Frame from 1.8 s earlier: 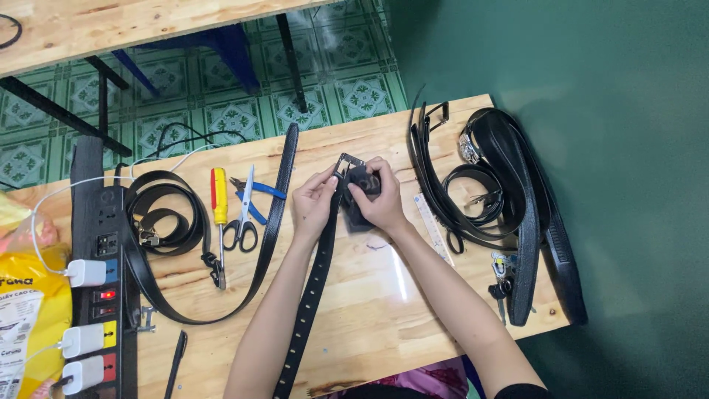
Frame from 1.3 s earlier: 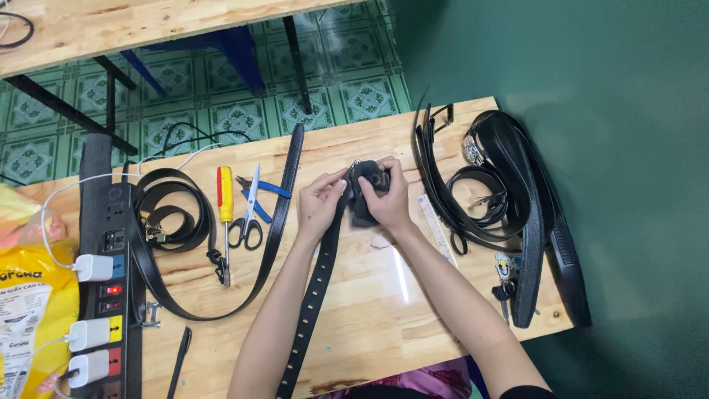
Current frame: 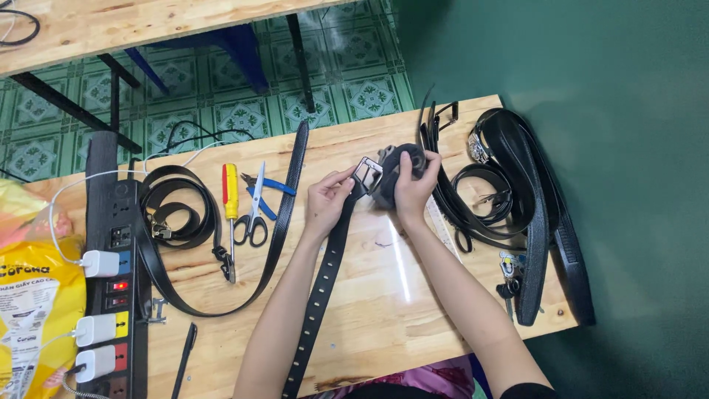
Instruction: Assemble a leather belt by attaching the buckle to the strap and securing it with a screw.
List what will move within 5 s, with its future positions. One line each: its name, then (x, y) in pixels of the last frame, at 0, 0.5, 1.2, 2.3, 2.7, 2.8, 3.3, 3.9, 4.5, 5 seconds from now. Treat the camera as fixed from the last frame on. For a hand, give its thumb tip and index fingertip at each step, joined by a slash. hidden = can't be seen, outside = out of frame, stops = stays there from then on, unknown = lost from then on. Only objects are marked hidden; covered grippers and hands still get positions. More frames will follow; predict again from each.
dark gray cloth: (397, 173) (394, 174) (380, 181) (382, 180) (380, 181) (382, 181) (374, 188) stops
right hand: (406, 155)/(418, 157) (398, 157)/(410, 157) (377, 164)/(394, 163) (377, 168)/(391, 169) (375, 166)/(389, 165) (379, 165)/(393, 163) (366, 180)/(377, 179) (360, 185)/(363, 179) (365, 176)/(375, 172) (361, 177)/(372, 173)

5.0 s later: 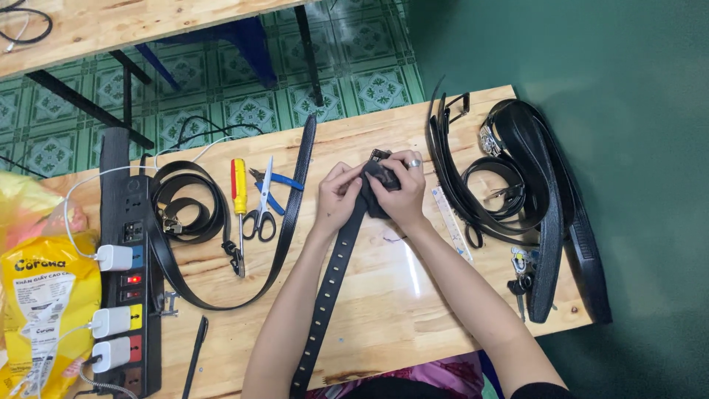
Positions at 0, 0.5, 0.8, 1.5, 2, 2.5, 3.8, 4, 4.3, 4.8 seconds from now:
dark gray cloth: (379, 185) (388, 178) (396, 173) (375, 189) (374, 189) (377, 187) (371, 190) (374, 187) stops
left hand: (359, 179)/(365, 162) (359, 178)/(365, 162) (351, 175)/(357, 158) (356, 178)/(361, 162) (356, 187)/(358, 161) (344, 183)/(343, 156) (355, 186)/(359, 164) (347, 183)/(346, 159) (353, 185)/(354, 162) (350, 185)/(351, 163)
right hand: (369, 172)/(380, 167) (390, 158)/(399, 159) (406, 154)/(412, 156) (365, 182)/(371, 176) (364, 182)/(372, 175) (368, 177)/(376, 171) (366, 181)/(373, 175) (371, 177)/(376, 174) stops

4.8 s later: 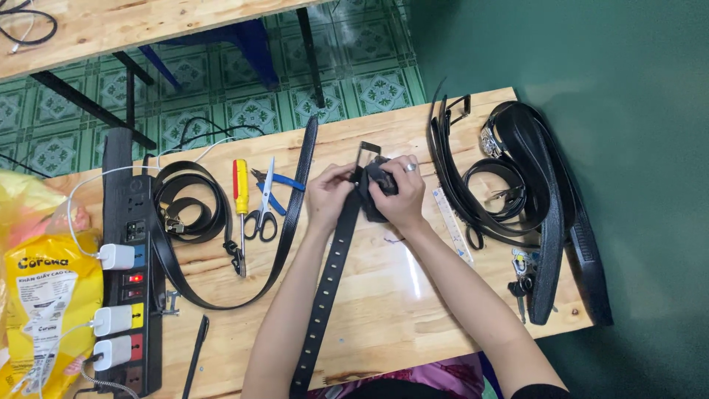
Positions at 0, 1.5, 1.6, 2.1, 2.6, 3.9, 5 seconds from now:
left hand: (352, 186)/(353, 164) (358, 182)/(356, 163) (358, 181)/(356, 162) (356, 181)/(352, 161) (366, 184)/(364, 169) (365, 190)/(364, 166) (373, 195)/(373, 171)

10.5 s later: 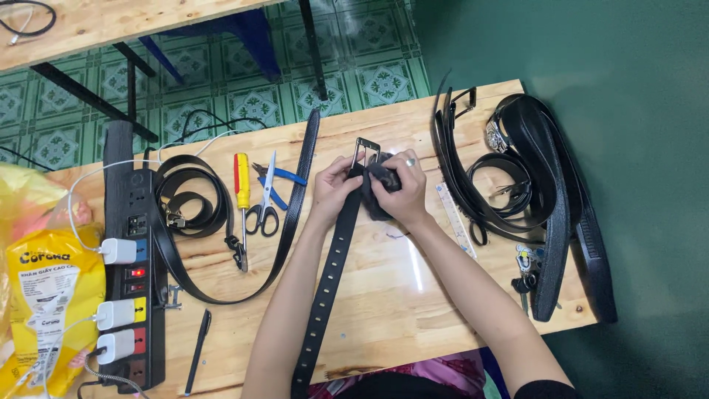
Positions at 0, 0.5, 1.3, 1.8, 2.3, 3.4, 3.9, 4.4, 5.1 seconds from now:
dark gray cloth: (380, 185) (386, 181) (386, 180) (377, 189) (372, 190) (390, 177) (387, 180) (383, 181) (363, 186)
left hand: (368, 179)/(363, 152) (369, 188)/(365, 162) (374, 186)/(369, 160) (366, 176)/(361, 159) (363, 172)/(358, 157) (372, 183)/(372, 166) (370, 176)/(365, 156) (368, 176)/(366, 154) (348, 164)/(342, 154)
right hand: (371, 171)/(384, 170) (386, 158)/(396, 160) (387, 159)/(396, 162) (370, 173)/(382, 173) (364, 178)/(375, 176) (387, 157)/(399, 159) (377, 165)/(391, 166) (375, 164)/(388, 165) (351, 193)/(359, 173)

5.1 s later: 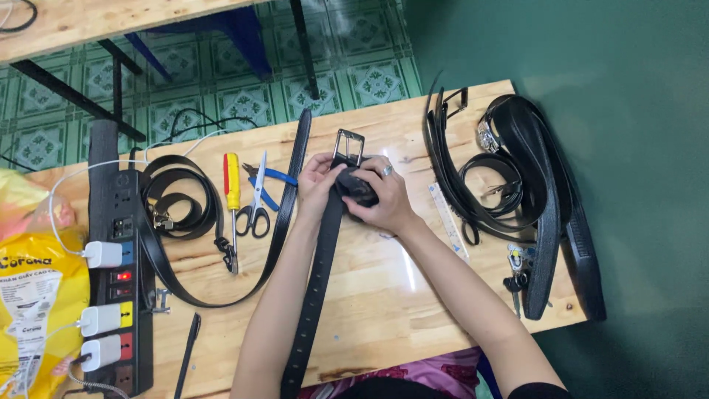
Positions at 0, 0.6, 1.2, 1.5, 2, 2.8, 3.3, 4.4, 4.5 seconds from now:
dark gray cloth: (357, 188) (364, 184) (373, 178) (370, 184) (374, 181) (363, 188) (365, 192) (366, 202) (367, 200)
left hand: (341, 165)/(334, 155) (339, 166)/(338, 165) (351, 169)/(348, 168) (350, 167)/(346, 168) (353, 171)/(350, 168) (350, 170)/(348, 167) (350, 171)/(349, 164) (349, 173)/(345, 153) (351, 174)/(348, 153)
right hand: (344, 195)/(352, 175) (360, 177)/(362, 167) (372, 169)/(376, 161) (363, 178)/(369, 170) (370, 170)/(376, 165) (356, 183)/(363, 178) (356, 182)/(366, 177) (357, 187)/(353, 171) (359, 182)/(355, 166)

